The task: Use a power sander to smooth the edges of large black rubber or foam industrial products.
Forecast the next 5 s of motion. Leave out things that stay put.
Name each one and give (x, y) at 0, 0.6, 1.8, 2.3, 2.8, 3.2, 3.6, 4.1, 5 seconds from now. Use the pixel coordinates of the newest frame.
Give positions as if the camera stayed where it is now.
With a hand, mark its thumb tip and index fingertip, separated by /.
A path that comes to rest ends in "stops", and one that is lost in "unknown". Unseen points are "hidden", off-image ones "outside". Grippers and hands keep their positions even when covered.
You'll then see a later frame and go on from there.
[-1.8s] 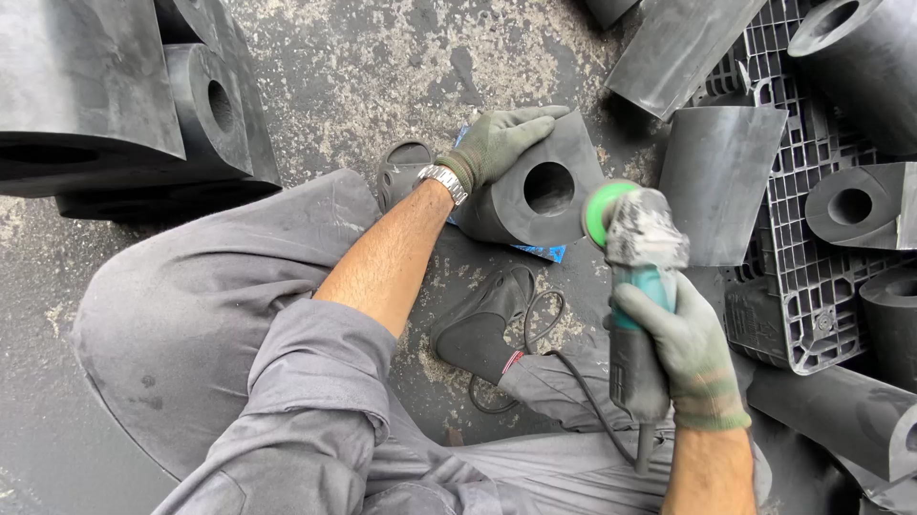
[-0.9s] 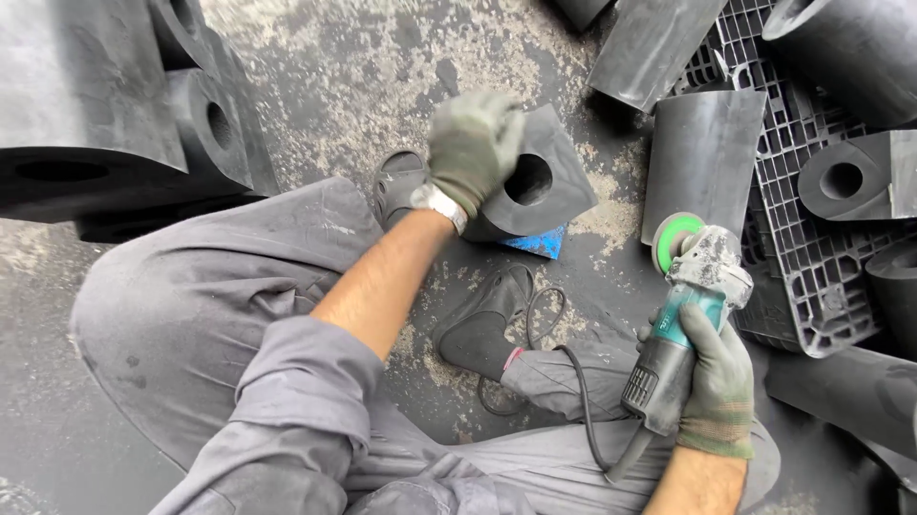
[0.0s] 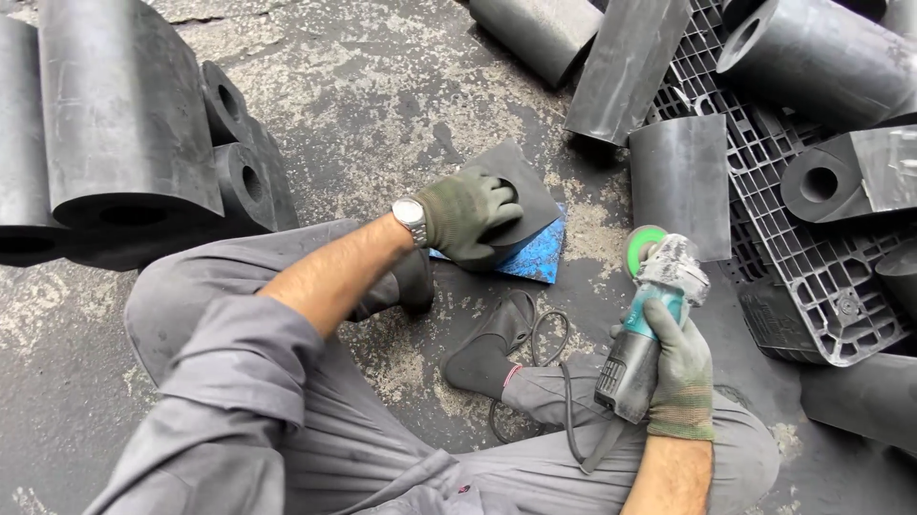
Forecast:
teal power sander with green pad: (652, 315) (640, 322) (534, 282) (519, 258) (528, 270) (560, 297) (517, 266) (521, 279) (536, 291)
left hand: (489, 256)/(513, 215) (576, 193)/(544, 190) (522, 159)/(532, 144) (521, 156)/(521, 166) (520, 160)/(520, 167) (518, 156)/(519, 165) stops
right hand: (653, 305)/(645, 302) (640, 308)/(631, 307) (519, 289)/(536, 288) (503, 259)/(515, 257) (510, 272)/(521, 267) (545, 295)/(555, 295) (501, 267)/(514, 264) (504, 287)/(518, 281) (521, 294)/(532, 287)

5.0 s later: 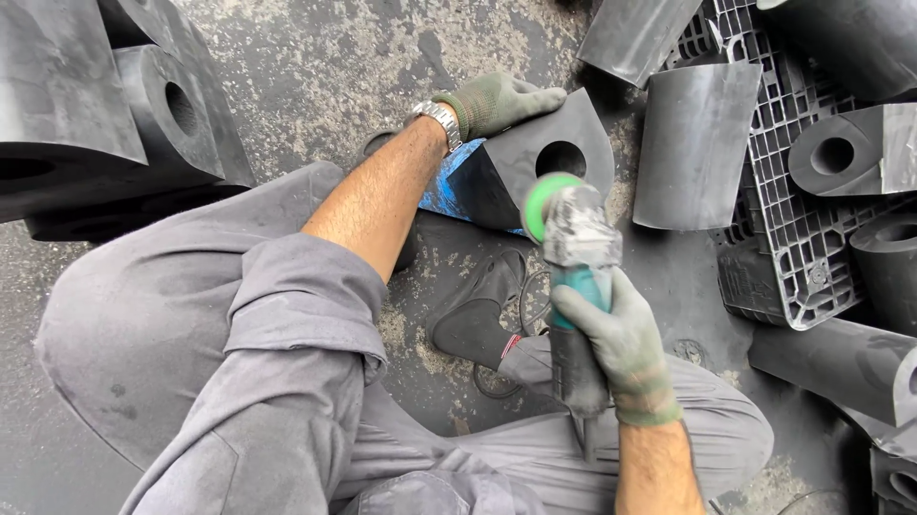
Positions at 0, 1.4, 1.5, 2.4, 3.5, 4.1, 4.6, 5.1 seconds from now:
teal power sander with green pad: (579, 286) (577, 229) (591, 257) (577, 220) (592, 209) (731, 331) (724, 350) (700, 346)
black D-shaped rubber block with hole: (536, 164) (521, 161) (524, 160) (519, 172) (524, 173) (568, 181) (561, 159) (565, 158)
left hand: (561, 97)/(541, 101) (511, 105)/(532, 109) (511, 111)/(529, 114) (506, 132)/(527, 118) (507, 135)/(520, 123) (614, 159)/(621, 85) (617, 236)/(622, 194) (604, 225)/(580, 185)
right hand: (563, 291)/(569, 277) (559, 227)/(565, 218) (578, 256)/(578, 247) (558, 225)/(566, 212) (572, 219)/(579, 201) (750, 327)/(715, 310) (757, 347)/(713, 326) (721, 342)/(684, 326)

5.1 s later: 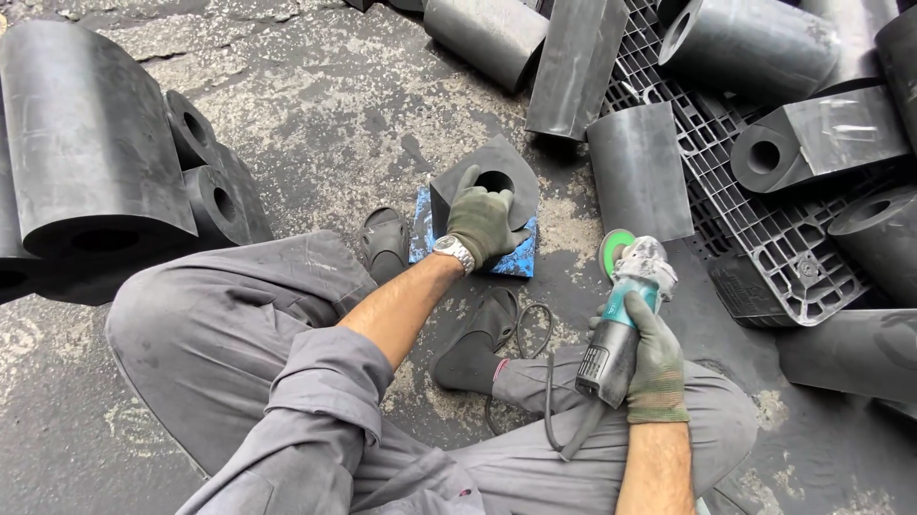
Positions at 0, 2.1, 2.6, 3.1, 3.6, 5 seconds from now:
teal power sander with green pad: (628, 308) hidden hidden hidden (680, 352) hidden
black D-shaped rubber block with hole: (484, 193) (29, 42) (32, 113) (11, 120) hidden hidden
black D-shaped rubber block with hole: (639, 172) (639, 172) (639, 172) (639, 172) (639, 172) (628, 211)
left hand: (529, 234)/(503, 209) outside outside outside (307, 44)/(306, 37) (629, 195)/(589, 173)

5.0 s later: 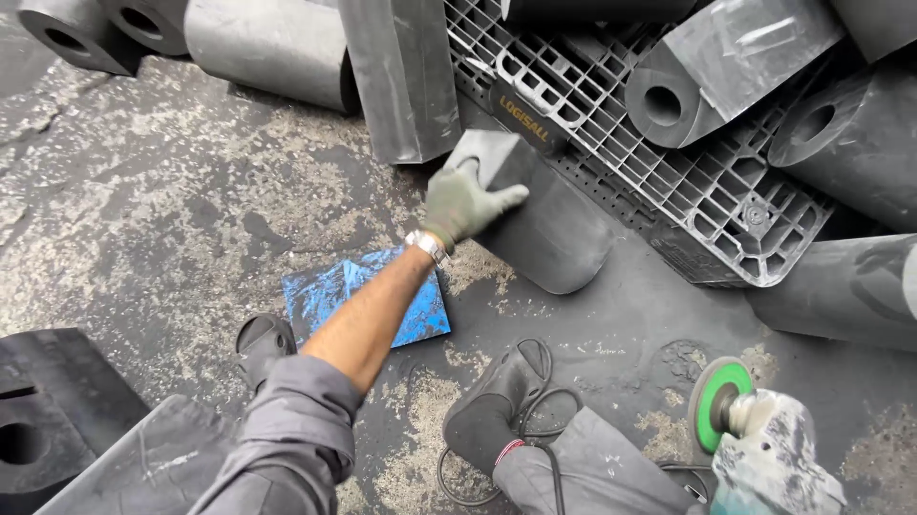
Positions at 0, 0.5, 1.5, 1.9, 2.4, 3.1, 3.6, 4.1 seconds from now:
teal power sander with green pad: hidden (743, 480) outside outside (577, 513) (427, 440) (434, 429) (413, 434)
black D-shaped rubber block with hole: (530, 215) (428, 292) (372, 318) (379, 299) (377, 308) (335, 324) stops
left hand: (525, 195)/(473, 174) (434, 282)/(383, 297) (332, 353)/(356, 325) (407, 343)/(385, 307) (408, 353)/(382, 318) (398, 430)/(389, 398) (416, 465)/(446, 465) (390, 474)/(439, 463)

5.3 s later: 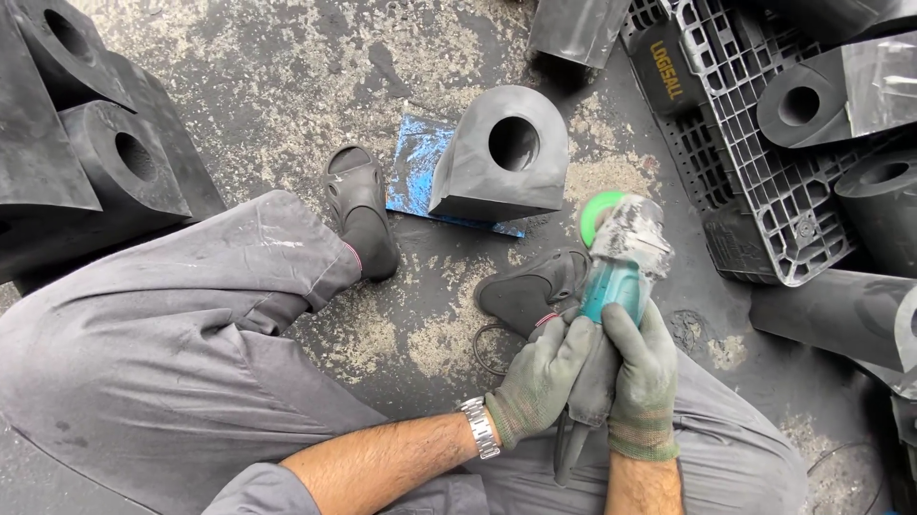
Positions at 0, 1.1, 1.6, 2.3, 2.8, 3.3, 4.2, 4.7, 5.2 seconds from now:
teal power sander with green pad: (613, 293) (528, 257) (519, 252) (557, 258) (568, 269) (601, 272) (557, 264) (566, 267) (590, 284)
left hand: (584, 343)/(580, 329) (511, 298)/(535, 299) (506, 296)/(531, 300) (531, 290)/(548, 309) (541, 296)/(550, 317) (580, 312)/(576, 309) (532, 300)/(550, 310) (539, 297)/(552, 313) (561, 322)/(566, 329)
right hand: (614, 307)/(605, 286) (532, 280)/(538, 242) (524, 284)/(530, 246) (543, 275)/(550, 243) (559, 283)/(564, 251) (593, 284)/(595, 255) (545, 289)/(558, 247) (551, 286)/(561, 247) (573, 306)/(584, 268)

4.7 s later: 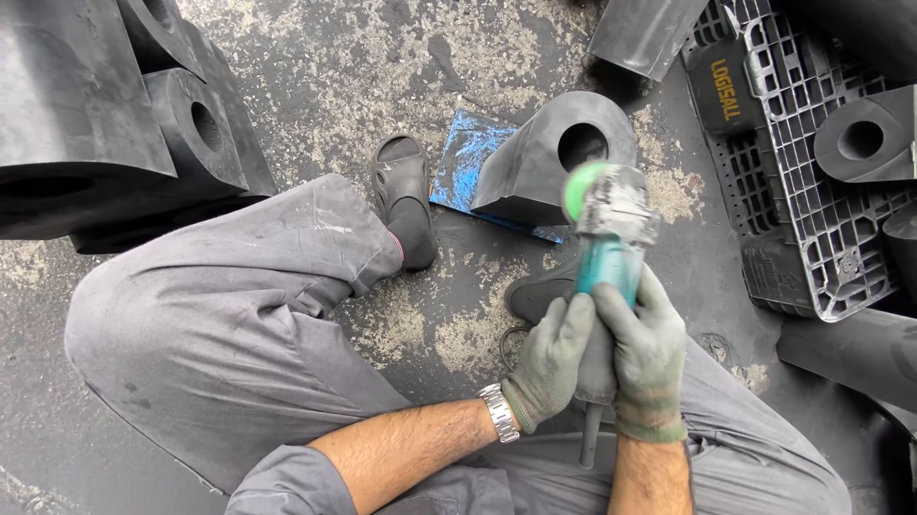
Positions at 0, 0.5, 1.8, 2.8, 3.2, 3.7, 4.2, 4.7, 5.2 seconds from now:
teal power sander with green pad: (608, 272) (628, 291) (601, 284) (731, 302) (779, 303) (676, 276) (649, 279) (658, 277) (675, 263)
black D-shaped rubber block with hole: (557, 159) (557, 159) (557, 159) (557, 159) (573, 163) (542, 179) stops
left hand: (578, 299)/(584, 317) (596, 326)/(595, 335) (603, 339)/(578, 311) (633, 301)/(619, 279) (574, 147)/(532, 93) (559, 141)/(558, 103) (552, 126)/(556, 105) stops
right hand: (594, 288)/(604, 252) (613, 311)/(624, 275) (585, 279)/(599, 266) (738, 293)/(712, 280) (762, 293)/(761, 283) (648, 282)/(671, 259) (621, 300)/(638, 271) (628, 296)/(641, 267) (638, 275)/(651, 254)

